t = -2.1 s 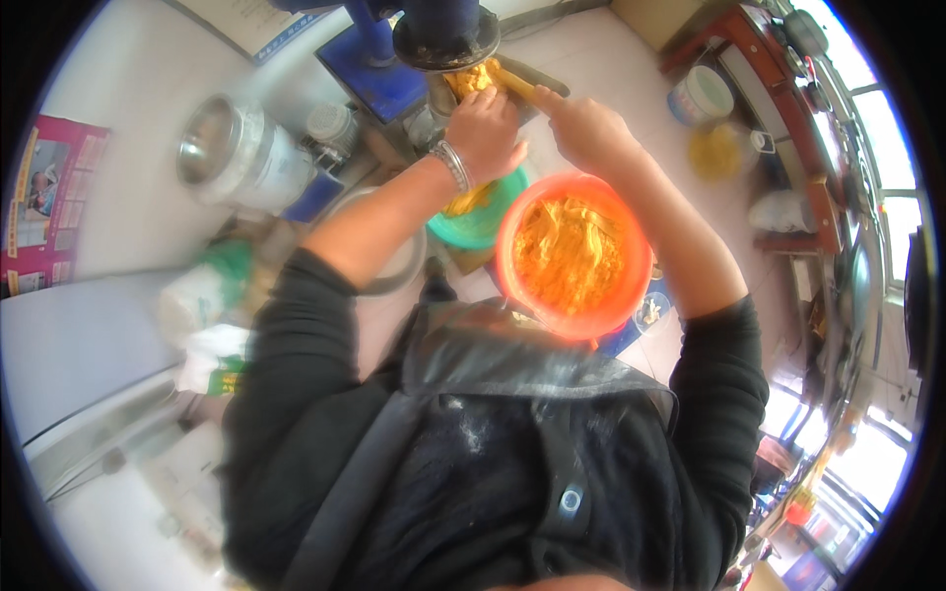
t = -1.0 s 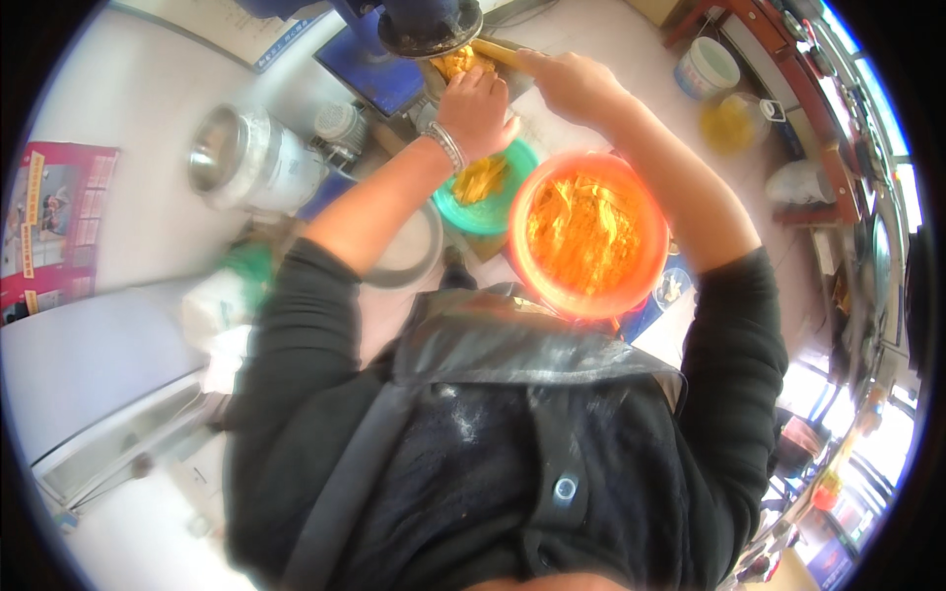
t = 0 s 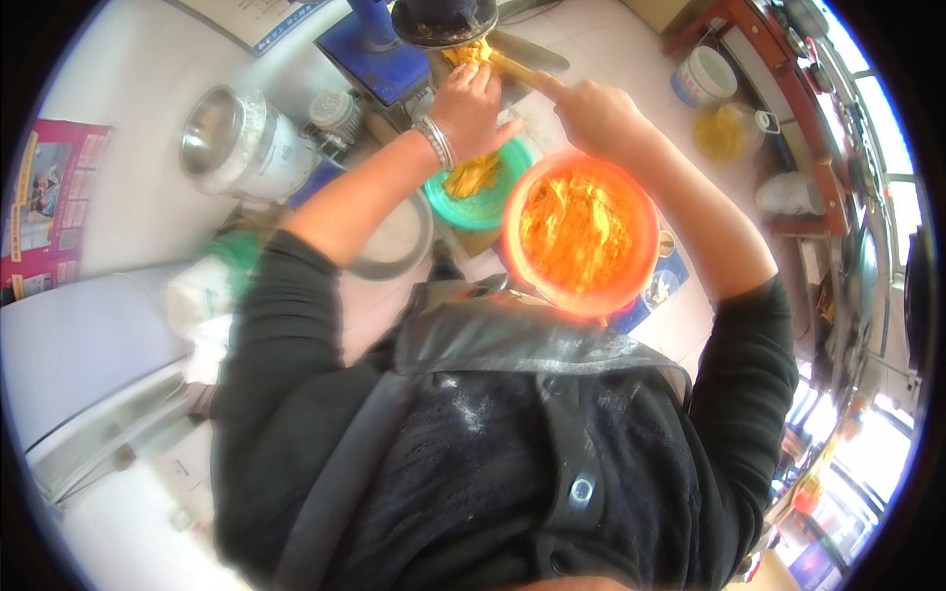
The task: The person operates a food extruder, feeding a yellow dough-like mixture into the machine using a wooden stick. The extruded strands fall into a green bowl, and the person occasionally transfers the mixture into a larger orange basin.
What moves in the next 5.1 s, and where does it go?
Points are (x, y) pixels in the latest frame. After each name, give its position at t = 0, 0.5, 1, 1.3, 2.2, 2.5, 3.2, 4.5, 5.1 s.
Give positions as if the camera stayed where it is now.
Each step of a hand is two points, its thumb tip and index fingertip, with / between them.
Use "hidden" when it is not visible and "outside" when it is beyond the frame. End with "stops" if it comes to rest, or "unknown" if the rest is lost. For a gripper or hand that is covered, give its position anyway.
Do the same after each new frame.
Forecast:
wooden stick: (520, 72) (542, 80) (523, 68) (513, 62) (517, 61) (519, 60) (521, 60) (535, 58) (521, 64)
small wad of yellow dough: (470, 55) (472, 55) (473, 56) (474, 56) (476, 56) (477, 56) (472, 55) (479, 60) (489, 69)
left hand: (516, 119)/(497, 71) (512, 117)/(499, 75) (511, 140)/(501, 84) (513, 136)/(498, 95) (513, 117)/(488, 68) (514, 115)/(489, 76) (515, 115)/(494, 75) (484, 87)/(461, 40) (507, 109)/(476, 64)
right hand: (564, 105)/(537, 75) (582, 104)/(529, 60) (538, 80)/(496, 45) (544, 81)/(519, 59) (573, 110)/(550, 74) (561, 97)/(538, 65) (556, 83)/(534, 59) (571, 90)/(549, 57) (548, 89)/(527, 57)

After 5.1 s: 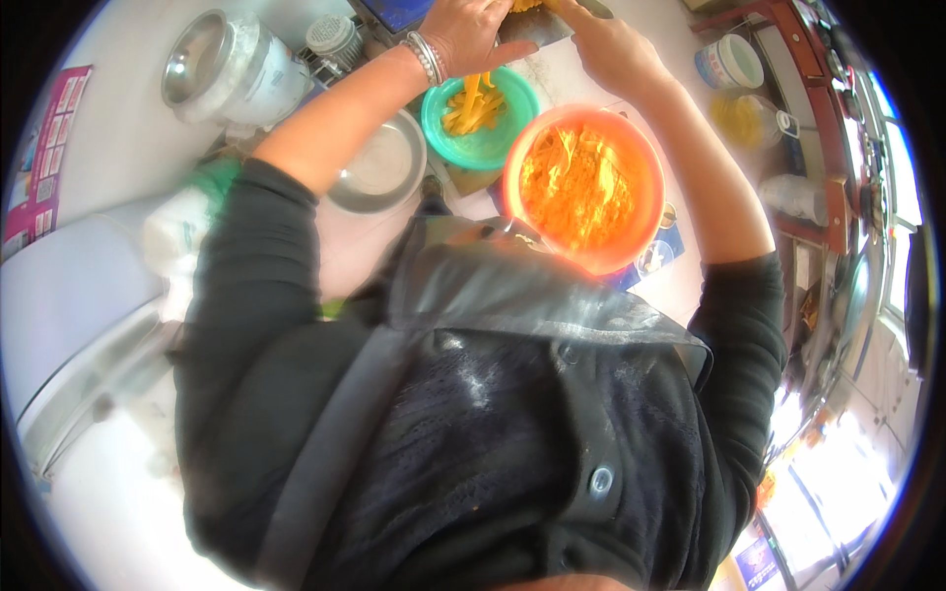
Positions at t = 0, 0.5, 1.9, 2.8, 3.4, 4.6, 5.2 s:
small wad of yellow dough: (523, 4) outside stops
left hand: (537, 48)/outside (531, 59)/(511, 7) (539, 57)/(513, 12) (529, 50)/(517, 12) (529, 49)/(523, 13) (658, 501)/(748, 559) (631, 566)/outside
right hand: (585, 37)/outside (599, 79)/(576, 35) (574, 46)/(563, 14) (596, 55)/(577, 15) (573, 55)/(556, 9) (602, 65)/(582, 25) (581, 58)/(567, 18)

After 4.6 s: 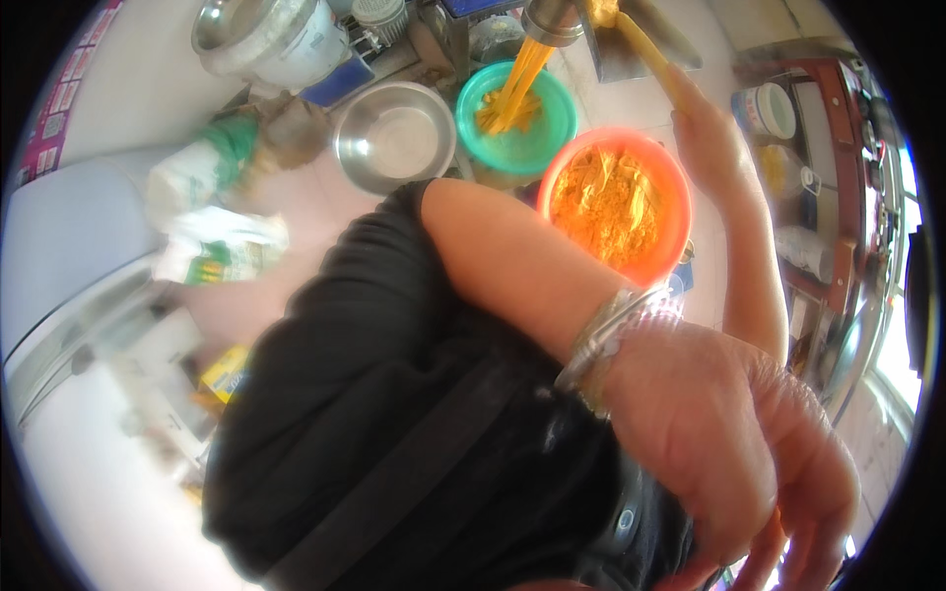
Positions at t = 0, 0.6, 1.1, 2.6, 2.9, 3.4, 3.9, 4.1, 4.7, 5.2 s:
wooden stick: (647, 52) (639, 42) (646, 40) (644, 35) (635, 31) (646, 50) (711, 164) (725, 202) (664, 280) (658, 291)
left hand: (744, 554)/(789, 584) outside outside (613, 98)/(591, 48) (618, 100)/(602, 45) (611, 123)/(613, 88) (560, 189)/(552, 184) (584, 192)/(571, 191) (594, 194)/(596, 182) (575, 248)/(589, 260)
right hand: (682, 111)/(671, 66) (664, 99)/(658, 54) (676, 98)/(664, 52) (670, 91)/(660, 49) (656, 86)/(646, 49) (675, 105)/(659, 57) (691, 128)/(689, 82) (714, 219)/(725, 196) (651, 302)/(654, 294) (637, 296)/(647, 295)

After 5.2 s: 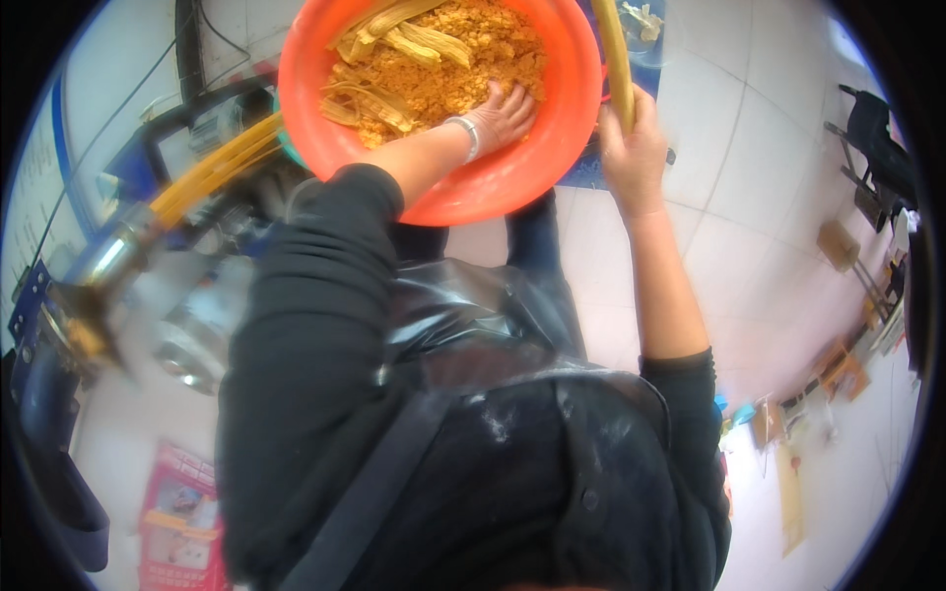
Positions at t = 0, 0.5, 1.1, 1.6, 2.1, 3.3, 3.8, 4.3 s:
wooden stick: (616, 62) (569, 65) (562, 63) (551, 53) (506, 71) (424, 57) (439, 72) (91, 259)
large handful of yellow dough: (506, 124) (507, 134) (498, 137) (462, 128) (451, 115) (416, 115) (411, 121) (430, 105)
left hand: (503, 128)/(533, 112) (514, 137)/(513, 131) (509, 130)/(508, 125) (461, 103)/(466, 89) (411, 77)/(438, 67) (396, 96)/(414, 79) (398, 113)/(433, 90) (427, 111)/(430, 88)
right hand: (600, 111)/(613, 87) (568, 102)/(579, 81) (564, 102)/(572, 81) (562, 107)/(571, 82) (489, 99)/(484, 89) (436, 123)/(444, 116) (454, 168)/(451, 159) (148, 288)/(111, 254)

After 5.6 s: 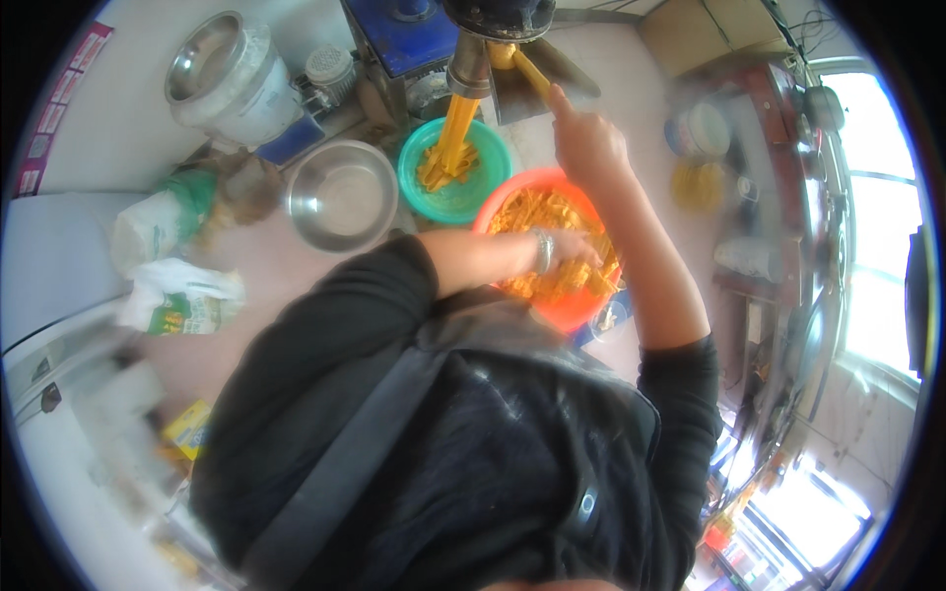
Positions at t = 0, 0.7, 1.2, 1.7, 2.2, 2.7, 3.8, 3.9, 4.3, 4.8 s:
wooden stick: (537, 78) (536, 76) (539, 84) (532, 79) (532, 76) (530, 72) (629, 83) (637, 89) (602, 102) (592, 92)
large handful of yellow dough: (591, 263) (591, 248) (586, 242) (572, 254) (571, 266) (573, 258) (562, 118) (542, 80) (540, 67) (531, 50)
left hand: (598, 262)/(596, 244) (591, 247)/(597, 229) (586, 243)/(597, 232) (590, 238)/(596, 235) (589, 249)/(595, 250) (598, 233)/(603, 241) (571, 124)/(570, 98) (564, 89)/(551, 54) (556, 109)/(541, 48) (554, 128)/(550, 61)
right hand: (563, 127)/(556, 91) (566, 123)/(553, 87) (574, 130)/(562, 96) (554, 126)/(548, 96) (553, 124)/(544, 89) (557, 121)/(543, 77) (647, 119)/(641, 84) (654, 124)/(648, 89) (629, 148)/(622, 114) (620, 141)/(605, 106)

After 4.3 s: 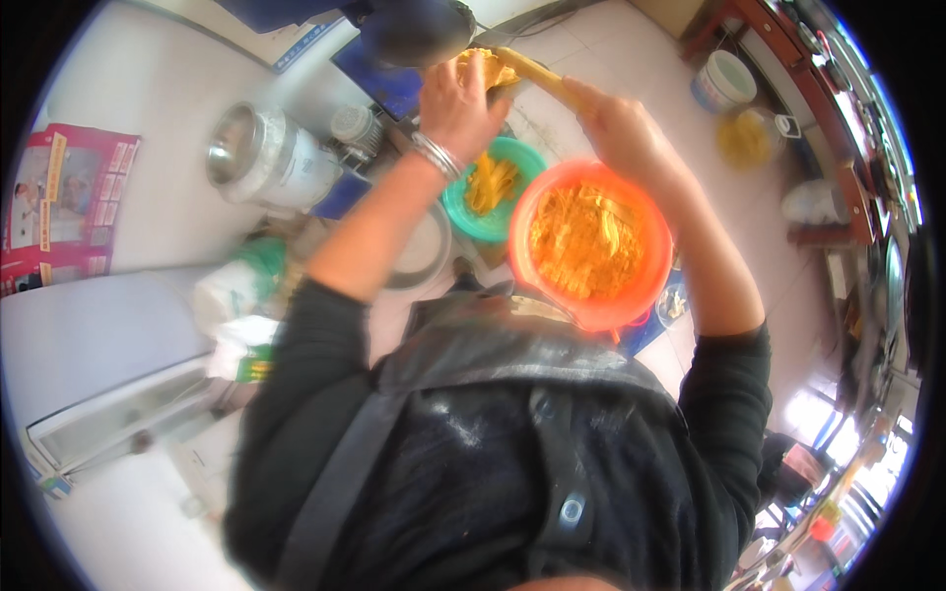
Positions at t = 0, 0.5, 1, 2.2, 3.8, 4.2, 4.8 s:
wooden stick: (541, 77) (536, 72) (512, 70) (502, 61) (504, 82) (511, 73) (509, 75)
large handful of yellow dough: (482, 69) (471, 58) (467, 64) (455, 68) (460, 70) (461, 70) (466, 81)
left hand: (513, 102)/(476, 53) (526, 120)/(491, 61) (498, 122)/(487, 79) (495, 129)/(485, 85) (495, 131)/(482, 81) (499, 123)/(487, 83) (501, 124)/(484, 96)
right hand: (586, 110)/(567, 80) (581, 107)/(557, 80) (550, 86)/(528, 71) (544, 87)/(517, 62) (561, 114)/(527, 81) (563, 99)/(532, 70) (549, 102)/(527, 78)

